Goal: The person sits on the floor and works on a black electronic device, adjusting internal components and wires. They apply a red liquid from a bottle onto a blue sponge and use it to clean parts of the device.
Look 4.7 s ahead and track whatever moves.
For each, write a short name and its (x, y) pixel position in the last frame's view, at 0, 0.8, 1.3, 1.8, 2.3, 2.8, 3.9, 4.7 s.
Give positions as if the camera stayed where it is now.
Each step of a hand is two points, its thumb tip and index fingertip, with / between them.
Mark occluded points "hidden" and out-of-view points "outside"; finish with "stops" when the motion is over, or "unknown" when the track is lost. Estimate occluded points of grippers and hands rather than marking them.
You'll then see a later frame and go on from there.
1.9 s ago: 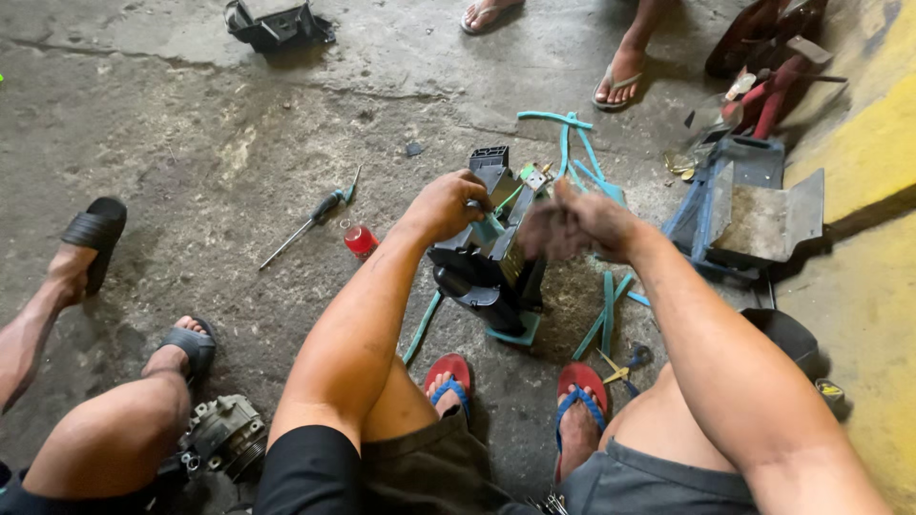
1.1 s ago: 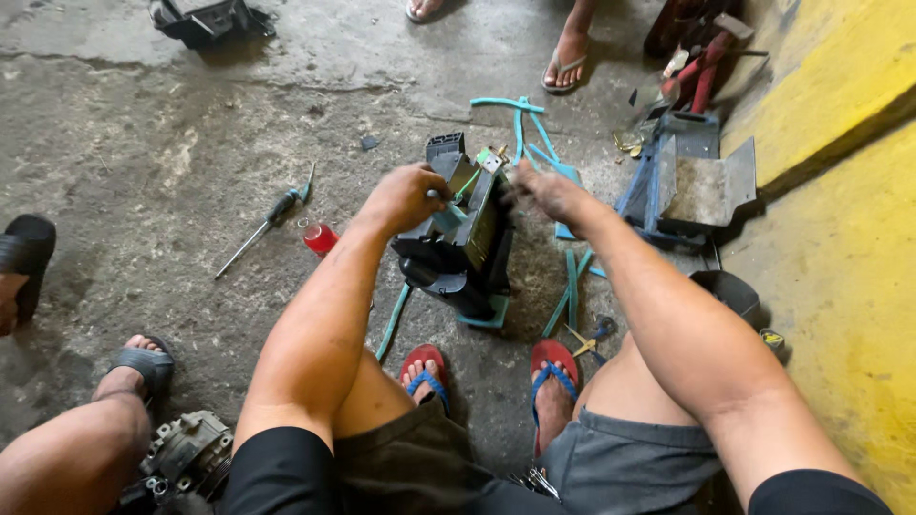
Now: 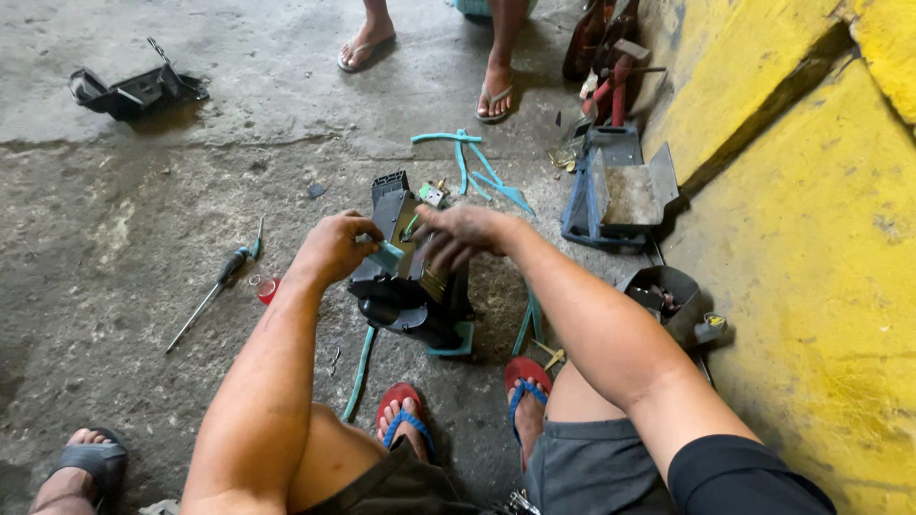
right hand: (419, 213)/(418, 245) (435, 240)/(453, 237) (425, 215)/(424, 238) (454, 200)/(420, 251) (445, 209)/(419, 244) (450, 181)/(454, 196) (455, 209)/(432, 250) (441, 228)/(452, 252)

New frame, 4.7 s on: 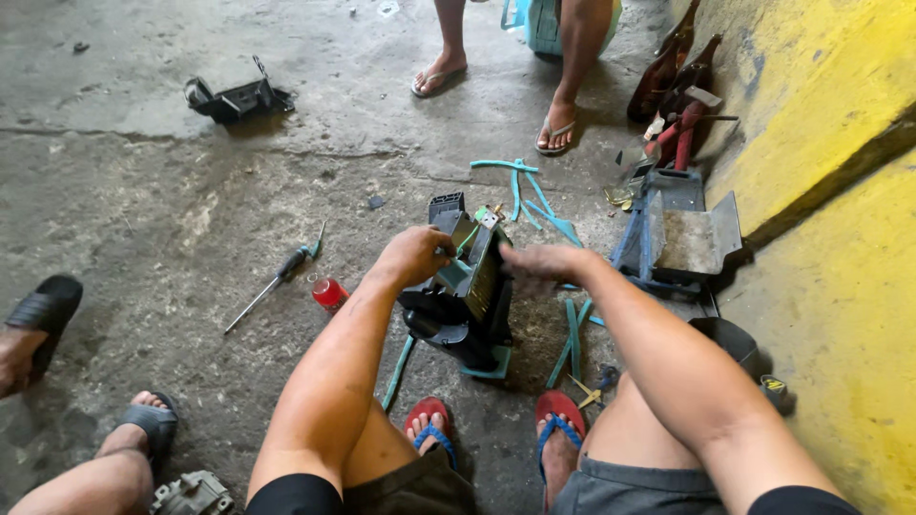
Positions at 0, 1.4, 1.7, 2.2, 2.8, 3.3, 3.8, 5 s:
right hand: (497, 248)/(502, 273) (509, 224)/(497, 254) (492, 267)/(521, 271) (496, 253)/(509, 259) (526, 208)/(486, 238) (503, 238)/(497, 255) (532, 196)/(510, 226) (513, 228)/(492, 259)

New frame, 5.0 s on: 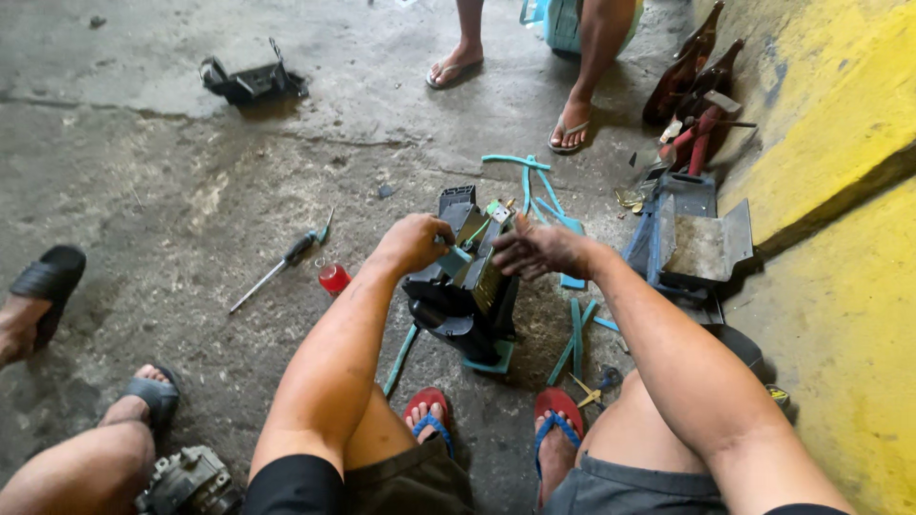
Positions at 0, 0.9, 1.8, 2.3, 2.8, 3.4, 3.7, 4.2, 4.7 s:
right hand: (525, 215)/(501, 246) (547, 195)/(505, 231) (514, 247)/(520, 256) (545, 192)/(499, 224) (512, 235)/(509, 247) (509, 238)/(517, 244) (530, 199)/(509, 226) (517, 225)/(520, 239) (515, 240)/(524, 243)

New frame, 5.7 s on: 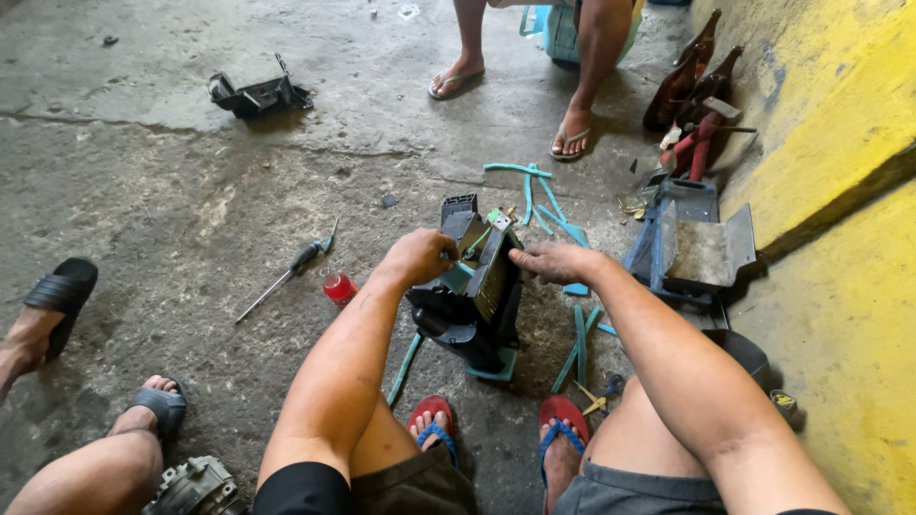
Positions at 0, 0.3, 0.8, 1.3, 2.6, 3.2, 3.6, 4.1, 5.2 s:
right hand: (508, 256)/(522, 259) (507, 256)/(521, 263) (505, 256)/(520, 257) (518, 226)/(521, 248) (517, 255)/(531, 255) (512, 258)/(522, 257) (516, 264)/(531, 256) stops

